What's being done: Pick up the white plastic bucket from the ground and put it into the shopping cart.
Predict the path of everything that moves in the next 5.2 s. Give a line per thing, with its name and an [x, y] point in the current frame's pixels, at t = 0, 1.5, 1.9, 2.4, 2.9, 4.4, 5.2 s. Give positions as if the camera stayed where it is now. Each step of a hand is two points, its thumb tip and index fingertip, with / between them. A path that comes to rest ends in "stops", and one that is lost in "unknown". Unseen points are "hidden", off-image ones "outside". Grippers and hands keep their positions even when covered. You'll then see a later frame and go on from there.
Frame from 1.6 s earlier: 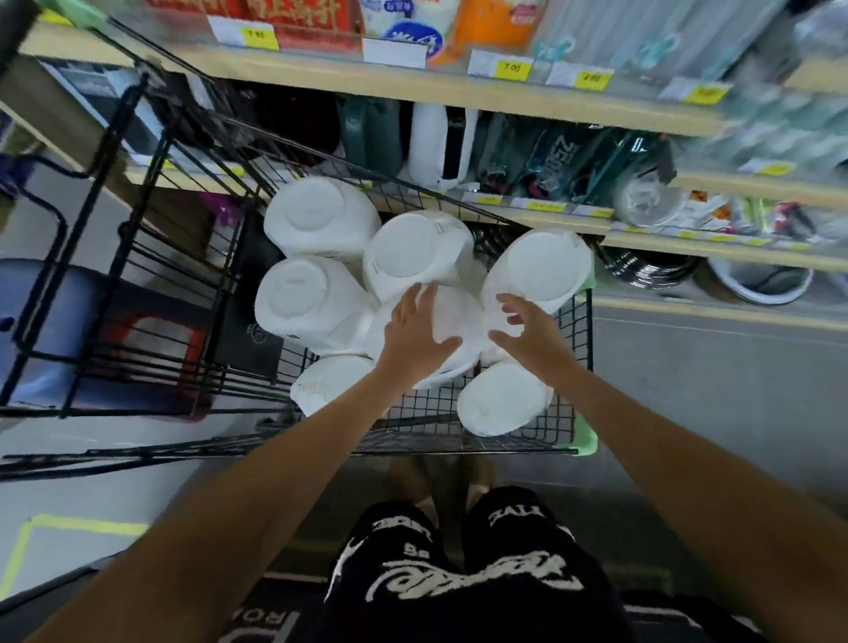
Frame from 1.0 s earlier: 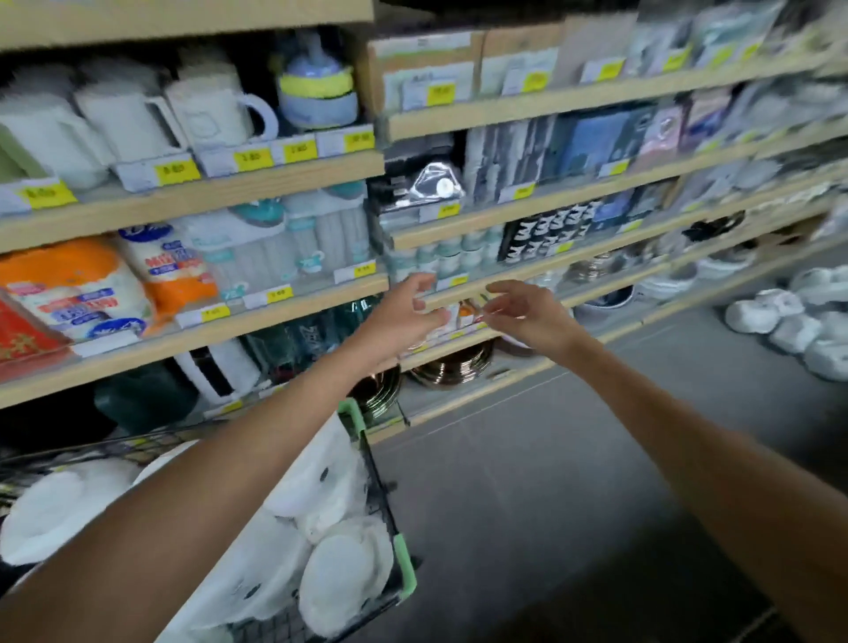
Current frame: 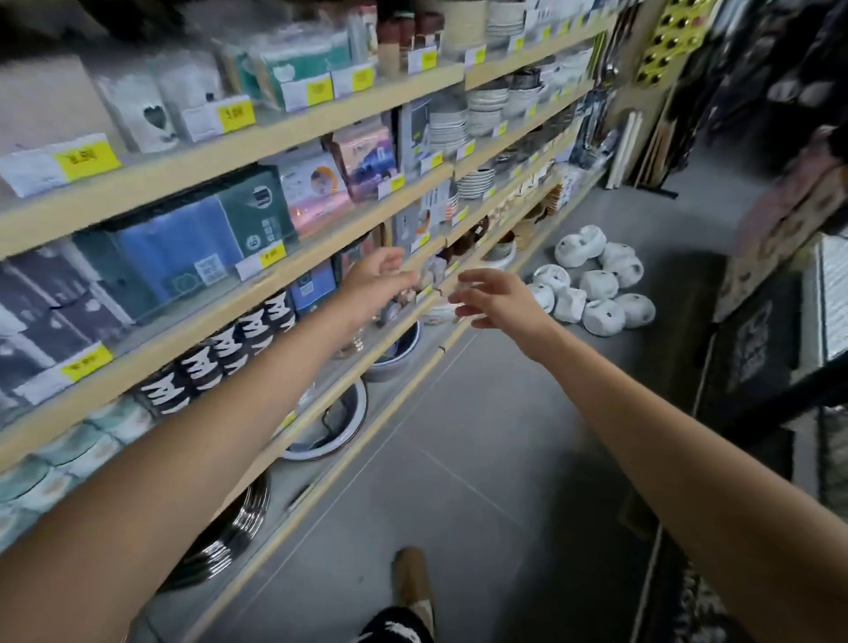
white plastic detergent jug: [538, 298] [538, 298] [538, 298] [538, 298] [536, 296] [571, 212] [580, 170]
left hand: [421, 272]/[407, 249] [585, 174]/[574, 171] [575, 199]/[565, 198] [561, 249]/[551, 249] [542, 285]/[527, 287] [571, 194]/[546, 210] [584, 154]/[550, 166]
right hand: [458, 291]/[456, 278] [599, 173]/[598, 175] [593, 190]/[594, 194] [573, 249]/[577, 255] [543, 291]/[555, 300] [578, 203]/[587, 207] [583, 157]/[568, 152]

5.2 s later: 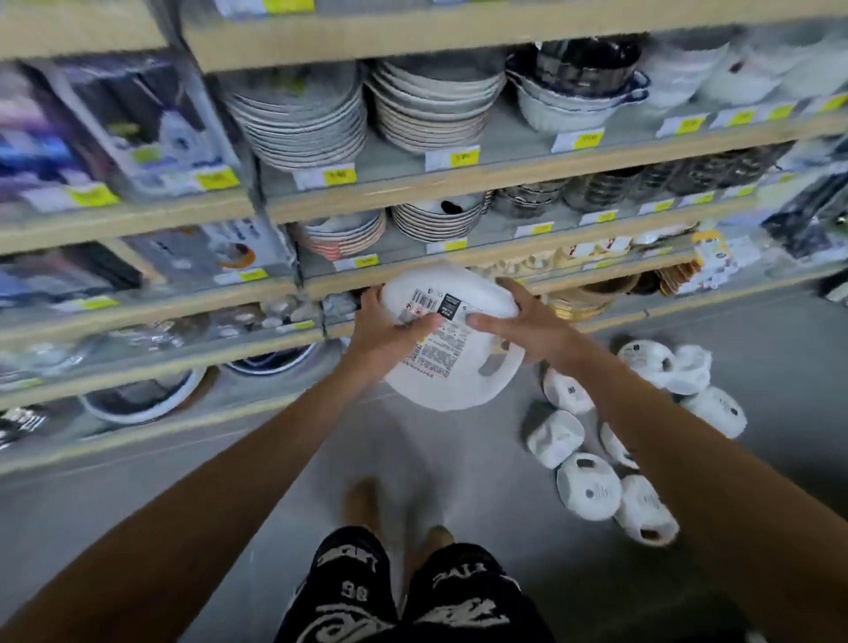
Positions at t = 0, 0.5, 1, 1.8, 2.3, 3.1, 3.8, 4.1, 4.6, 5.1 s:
white plastic detergent jug: [448, 335] [16, 383] outside outside outside outside outside outside hidden hidden
left hand: [445, 317]/[397, 294] outside outside unknown
right hand: [468, 316]/[494, 277] outside/[51, 275] outside outside outside outside outside unknown

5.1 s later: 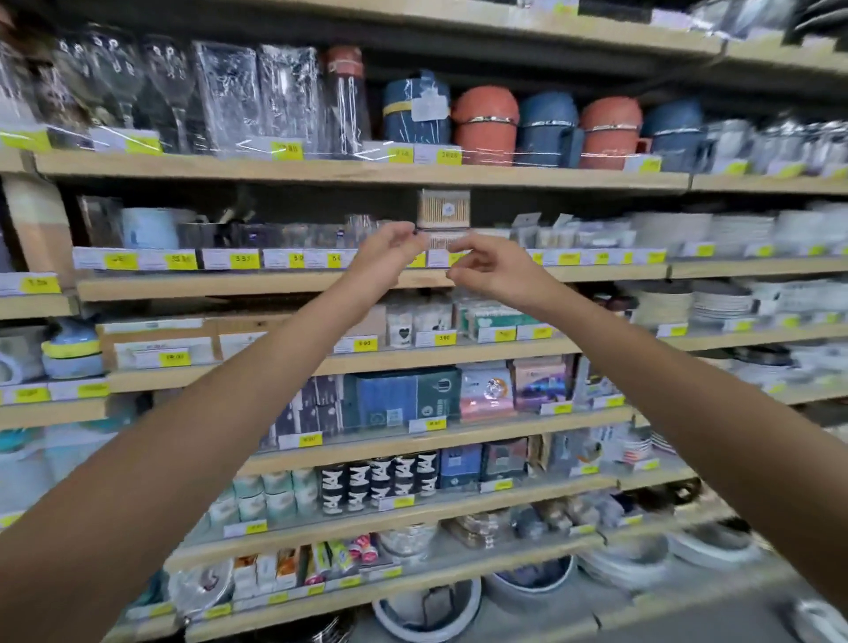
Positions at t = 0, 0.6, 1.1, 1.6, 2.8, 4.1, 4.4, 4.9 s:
white plastic detergent jug: hidden outside outside outside outside outside outside [841, 599]
left hand: [428, 232]/[418, 226] [630, 307]/[623, 297] [769, 385]/[764, 378] outside outside outside outside [842, 566]/[801, 560]
right hand: [451, 274]/[445, 256] [664, 320]/[663, 315] [801, 396]/[797, 394] outside outside outside outside outside

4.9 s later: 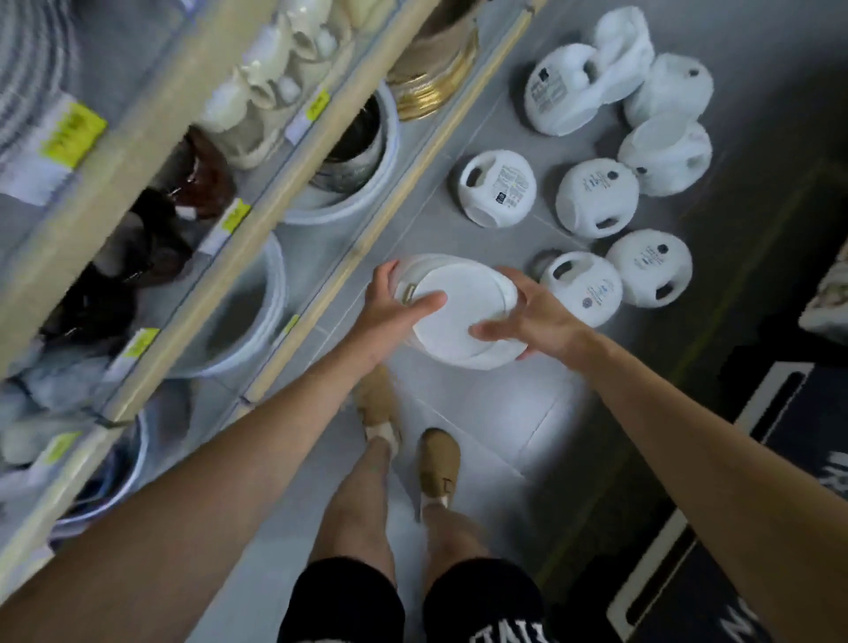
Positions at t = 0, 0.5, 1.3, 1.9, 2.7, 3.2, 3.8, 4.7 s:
white plastic detergent jug: [458, 310] outside hidden hidden hidden hidden hidden hidden
left hand: [446, 296]/[405, 260] outside unknown
right hand: [473, 329]/[482, 276] outside/[74, 626] unknown

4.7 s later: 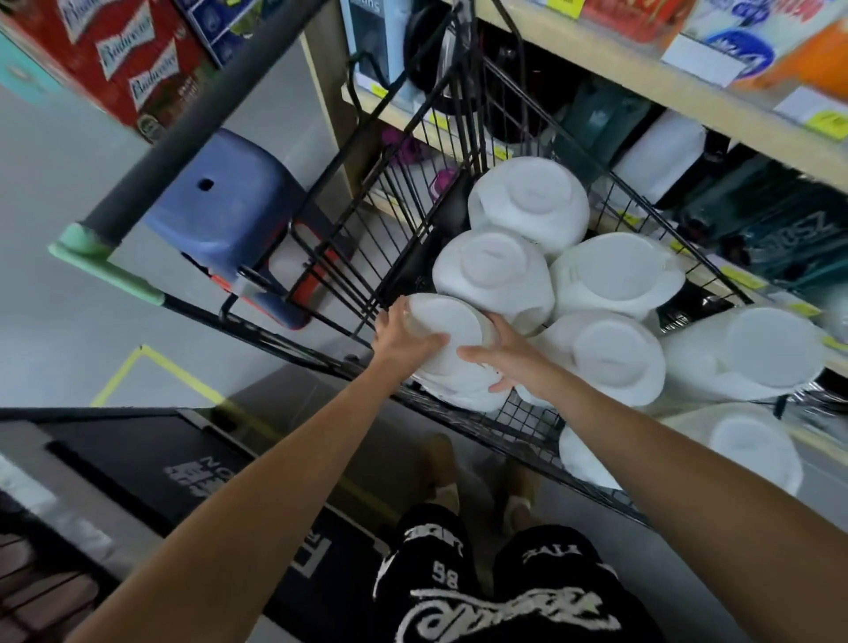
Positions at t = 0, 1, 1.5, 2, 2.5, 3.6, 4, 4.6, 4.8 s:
white plastic detergent jug: [450, 342] [518, 380] hidden hidden hidden hidden hidden hidden hidden
left hand: [448, 333]/[406, 295] outside outside outside outside outside outside outside outside
right hand: [456, 350]/[476, 314] outside outside outside outside outside outside outside outside

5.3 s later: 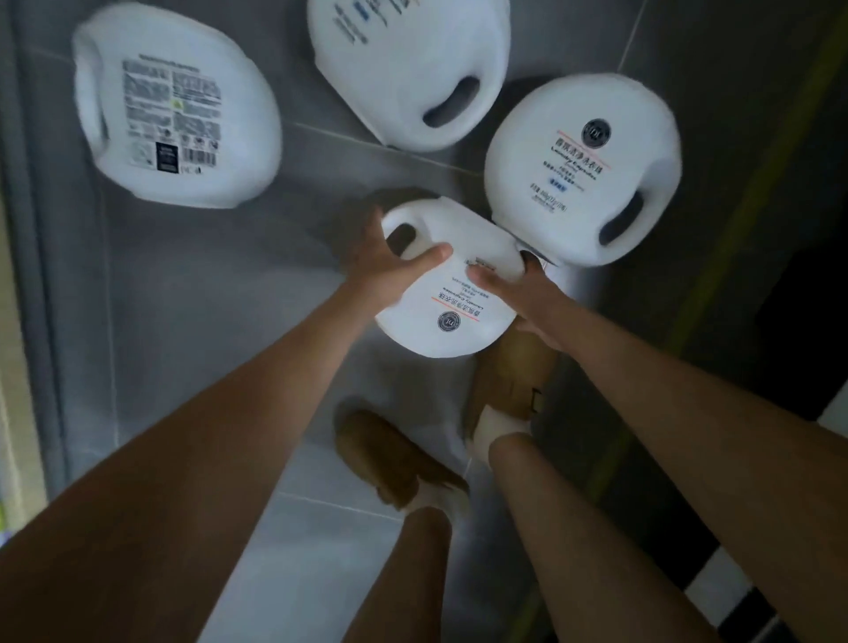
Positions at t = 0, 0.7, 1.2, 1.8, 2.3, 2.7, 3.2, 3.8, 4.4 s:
white plastic detergent jug: [448, 278] [406, 344] hidden hidden hidden hidden hidden hidden outside
left hand: [454, 245]/[377, 209] [377, 303]/[293, 256] unknown
right hand: [468, 273]/[487, 254] [415, 344]/[444, 297] unknown

